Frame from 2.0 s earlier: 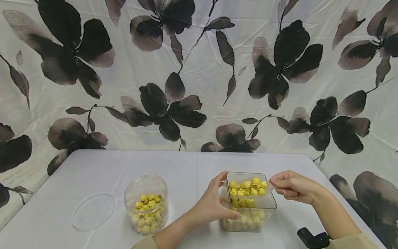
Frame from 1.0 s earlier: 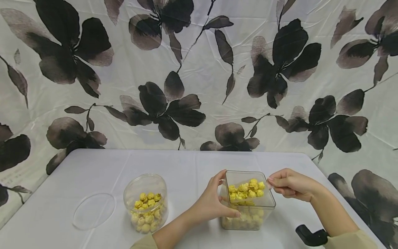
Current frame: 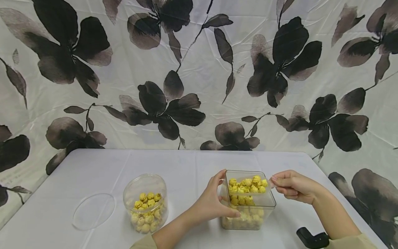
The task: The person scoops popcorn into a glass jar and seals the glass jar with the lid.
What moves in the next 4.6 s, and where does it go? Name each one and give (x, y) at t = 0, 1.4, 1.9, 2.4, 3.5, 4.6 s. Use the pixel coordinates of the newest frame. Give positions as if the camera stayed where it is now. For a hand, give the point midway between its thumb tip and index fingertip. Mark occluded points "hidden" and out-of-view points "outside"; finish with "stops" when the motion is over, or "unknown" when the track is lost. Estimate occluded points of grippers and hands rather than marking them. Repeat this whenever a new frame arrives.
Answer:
translucent plastic scoop: (250, 187) (253, 179) (252, 177) (248, 174) (234, 167) (195, 169)
left hand: (228, 187) (227, 187) (226, 188) (221, 184) (185, 169) (127, 186)
right hand: (264, 183) (268, 178) (268, 176) (265, 173) (251, 166) (215, 164)

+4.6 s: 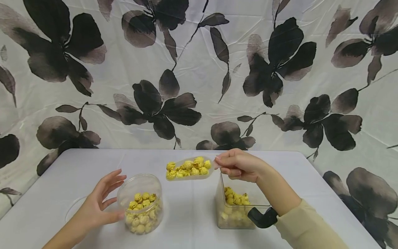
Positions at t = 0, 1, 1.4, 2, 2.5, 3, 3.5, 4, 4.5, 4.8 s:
translucent plastic scoop: (190, 169) (159, 185) (151, 187) (149, 183) (152, 182) (162, 171) (178, 161) (197, 155) (215, 155) (226, 159)
left hand: (121, 187) (130, 192) (130, 192) (130, 193) (130, 194) (130, 194) (130, 193) (125, 190) (120, 177) (127, 171)
right hand: (211, 164) (174, 173) (164, 173) (159, 172) (165, 170) (179, 160) (199, 153) (218, 150) (234, 153) (243, 157)

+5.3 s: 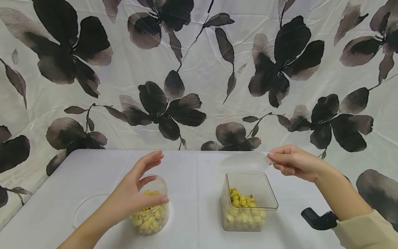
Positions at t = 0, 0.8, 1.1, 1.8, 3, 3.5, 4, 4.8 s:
translucent plastic scoop: (246, 163) (254, 171) (254, 176) (256, 181) (251, 199) stops
left hand: (161, 173) (208, 187) (216, 188) (226, 189) (229, 188) stops
right hand: (264, 161) (271, 167) (270, 168) (263, 169) (250, 188) stops

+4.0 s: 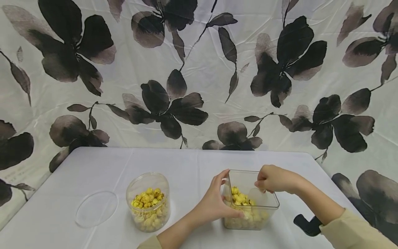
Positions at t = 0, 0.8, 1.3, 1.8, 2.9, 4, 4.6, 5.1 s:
translucent plastic scoop: (253, 199) (253, 199) (251, 199) (249, 199) (248, 198) (248, 196) (247, 189) (248, 188)
right hand: (252, 188) (253, 188) (254, 190) (254, 191) (252, 193) (258, 189) (260, 185) (261, 184)

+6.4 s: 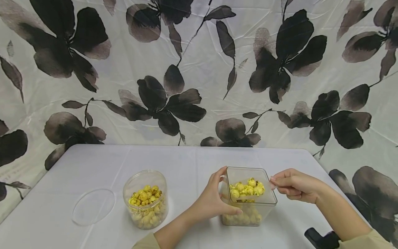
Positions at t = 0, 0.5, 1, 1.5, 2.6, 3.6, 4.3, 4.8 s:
translucent plastic scoop: (250, 190) (250, 188) (252, 183) (253, 178) (251, 171) (246, 167) (240, 163) (225, 166)
right hand: (264, 184) (266, 184) (268, 181) (270, 176) (268, 170) (263, 165) (256, 162) (242, 163)

